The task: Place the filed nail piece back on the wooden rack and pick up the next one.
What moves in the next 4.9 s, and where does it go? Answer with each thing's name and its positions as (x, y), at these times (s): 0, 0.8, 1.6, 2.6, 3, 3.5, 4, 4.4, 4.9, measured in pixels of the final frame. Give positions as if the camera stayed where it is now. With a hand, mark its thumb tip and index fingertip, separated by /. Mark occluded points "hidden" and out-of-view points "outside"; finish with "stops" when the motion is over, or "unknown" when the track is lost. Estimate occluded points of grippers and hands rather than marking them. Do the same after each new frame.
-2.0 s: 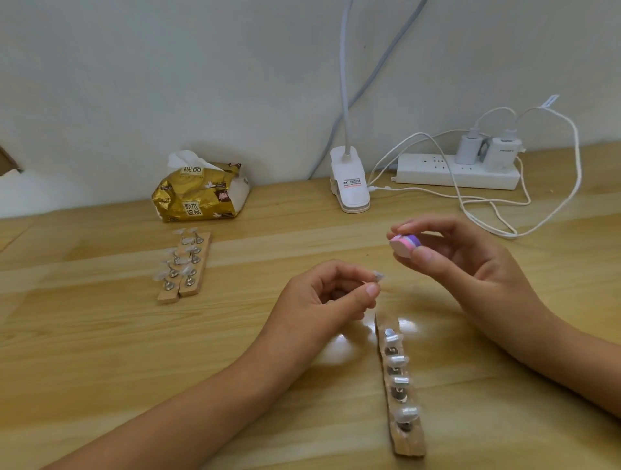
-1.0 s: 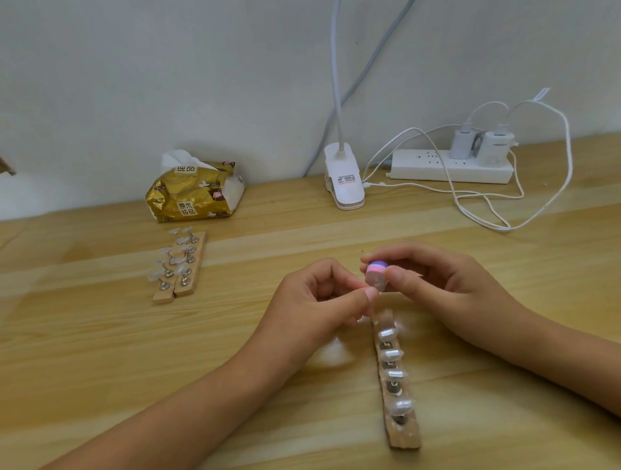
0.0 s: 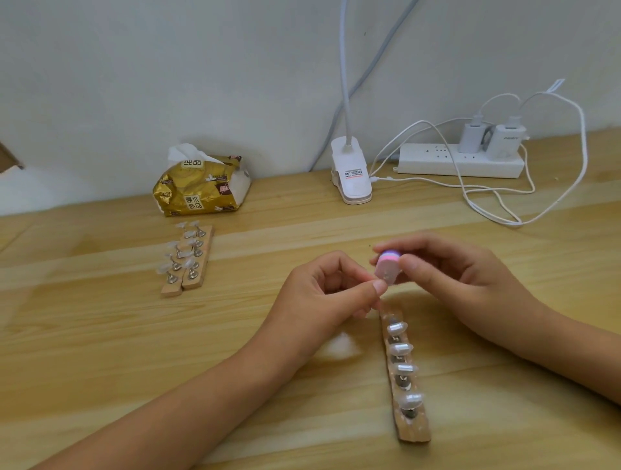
pink and purple nail buffer: (388, 266) (389, 266) (392, 272) (389, 268) (402, 241) (398, 259) (394, 266) (387, 264) (391, 263)
clear nail tip on metal stand: (384, 278) (385, 278) (381, 273) (380, 269) (374, 262) (379, 272) stops
left hand: (385, 286)/(376, 288) (383, 285)/(375, 287) (380, 283)/(371, 283) (383, 282)/(375, 281) (371, 271)/(386, 268) (378, 280)/(374, 284) (379, 280)/(368, 288) stops
right hand: (403, 257)/(379, 247) (404, 259)/(383, 247) (405, 256)/(387, 249) (398, 261)/(381, 253) (413, 243)/(402, 224) (403, 253)/(387, 237) (408, 260)/(383, 245) (398, 260)/(377, 247) (397, 257)/(376, 247)

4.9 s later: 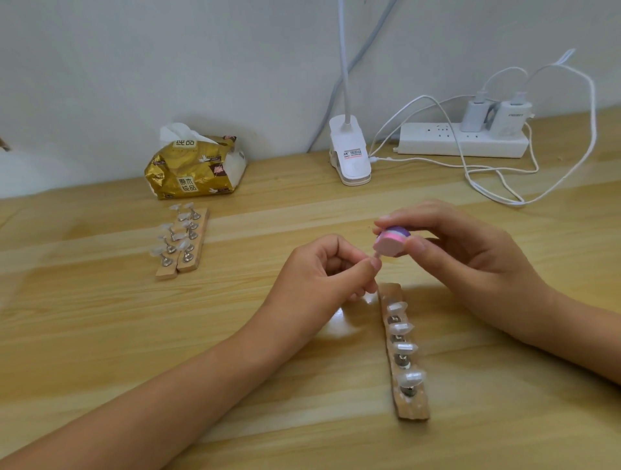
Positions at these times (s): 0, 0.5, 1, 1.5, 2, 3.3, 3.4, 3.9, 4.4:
right hand: (398, 235)/(376, 226) (397, 238)/(377, 228) (396, 241)/(375, 230) (397, 239)/(377, 227) (397, 235)/(377, 226) (395, 237)/(382, 229) (401, 231)/(385, 226) (394, 251)/(379, 232) (400, 230)/(386, 223)

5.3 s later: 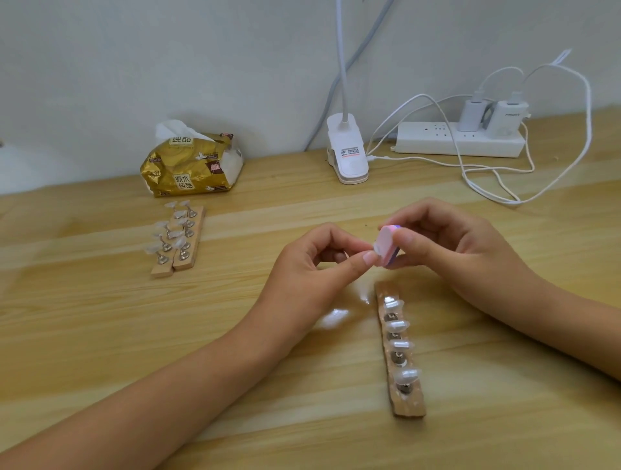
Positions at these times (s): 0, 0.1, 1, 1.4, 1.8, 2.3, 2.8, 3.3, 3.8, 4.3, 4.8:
pink and purple nail buffer: (387, 245) (389, 242) (387, 244) (393, 222) (382, 236) (384, 240) (396, 215) (406, 205) (416, 194) (385, 246) (383, 245)
clear nail tip on metal stand: (377, 251) (376, 250) (378, 248) (369, 248) (372, 252) (371, 252) (395, 288) (390, 291) stops
clear nail tip on metal stand: (392, 311) (392, 311) (392, 311) (392, 311) (392, 311) (392, 311) (392, 311) (392, 310) (348, 239) (371, 254) (371, 255)
left hand: (378, 257)/(372, 254) (378, 257)/(372, 254) (380, 255)/(372, 253) (372, 259)/(372, 249) (375, 261)/(374, 255) (372, 261)/(374, 258) (399, 297)/(403, 287) (388, 313)/(396, 303) (367, 248)/(359, 248) (370, 260)/(373, 262) (370, 263)/(369, 267)
right hand: (400, 233)/(387, 231) (398, 235)/(387, 231) (397, 234)/(386, 231) (393, 241)/(388, 214) (386, 249)/(372, 221) (386, 250)/(367, 225) (401, 230)/(392, 202) (428, 200)/(403, 190) (438, 188)/(408, 177) (390, 254)/(373, 233) (385, 257)/(373, 234)

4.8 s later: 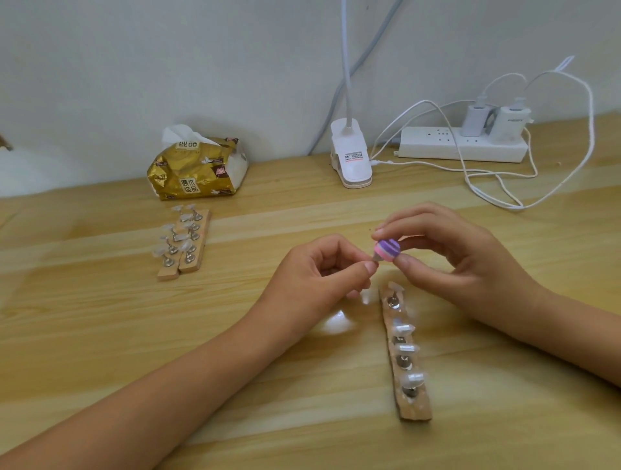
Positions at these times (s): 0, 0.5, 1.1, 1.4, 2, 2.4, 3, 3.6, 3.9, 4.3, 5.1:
pink and purple nail buffer: (387, 250) (389, 250) (388, 243) (393, 247) (388, 247) (392, 249) (393, 238) (392, 241) (384, 250) (389, 243) (391, 249)
left hand: (375, 267)/(374, 271) (373, 266)/(372, 269) (373, 269)/(371, 269) (373, 268)/(371, 268) (372, 267)/(368, 269) (372, 266)/(368, 267) (373, 265)/(371, 264) (374, 265)/(371, 263) (374, 264)/(371, 264) (373, 261)/(375, 257) (369, 258)/(372, 256)
right hand: (390, 261)/(378, 239) (390, 259)/(379, 243) (404, 248)/(383, 225) (399, 249)/(385, 229) (388, 253)/(381, 240) (398, 251)/(383, 237) (409, 238)/(389, 220) (401, 240)/(390, 222) (400, 245)/(387, 227) (397, 249)/(388, 225) (392, 264)/(383, 245)

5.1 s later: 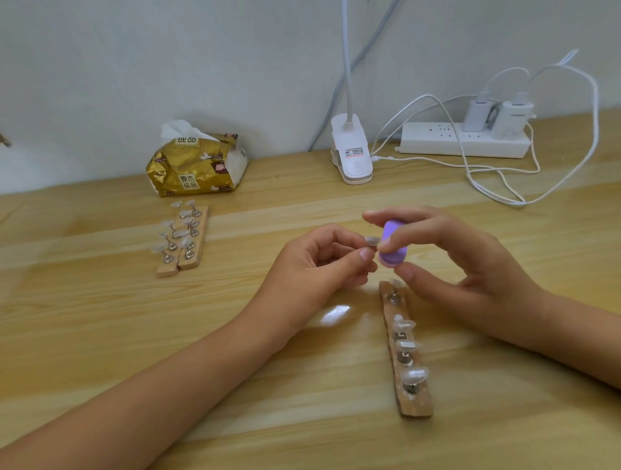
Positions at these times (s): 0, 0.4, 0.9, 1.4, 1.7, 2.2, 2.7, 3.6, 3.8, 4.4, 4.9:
pink and purple nail buffer: (392, 244) (400, 221) (389, 240) (387, 243) (399, 219) (385, 248) (388, 237) (407, 215) (397, 229) stops
left hand: (370, 254)/(373, 252) (373, 256)/(375, 249) (376, 259)/(372, 259) (375, 260)/(370, 259) (375, 258)/(376, 254) (378, 258)/(380, 256) (372, 256)/(378, 255) (372, 248)/(379, 240) (376, 249)/(376, 241) (376, 250)/(379, 251) (376, 260)/(378, 253)
right hand: (393, 260)/(384, 241) (397, 238)/(389, 204) (386, 255)/(371, 233) (384, 259)/(371, 234) (405, 234)/(382, 209) (387, 258)/(368, 233) (392, 249)/(373, 225) (400, 227)/(392, 202) (403, 241)/(385, 213) (402, 243)/(378, 214) (399, 246)/(375, 219)

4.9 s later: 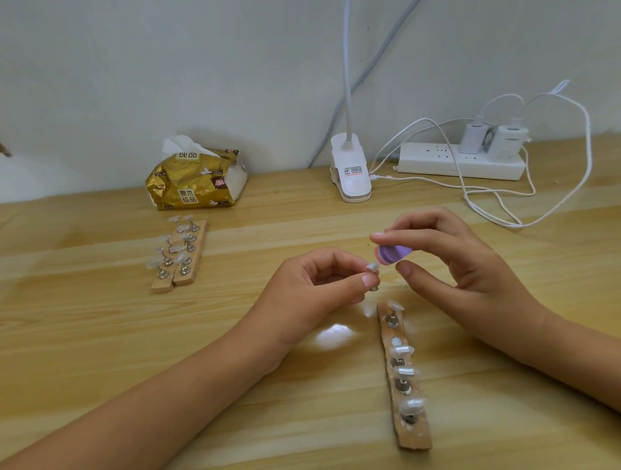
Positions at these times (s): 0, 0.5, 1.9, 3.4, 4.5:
pink and purple nail buffer: (393, 253) (383, 264) (391, 251) (383, 262) (396, 256)
right hand: (398, 267)/(374, 240) (393, 273)/(368, 252) (399, 260)/(375, 238) (393, 272)/(369, 253) (395, 271)/(382, 242)

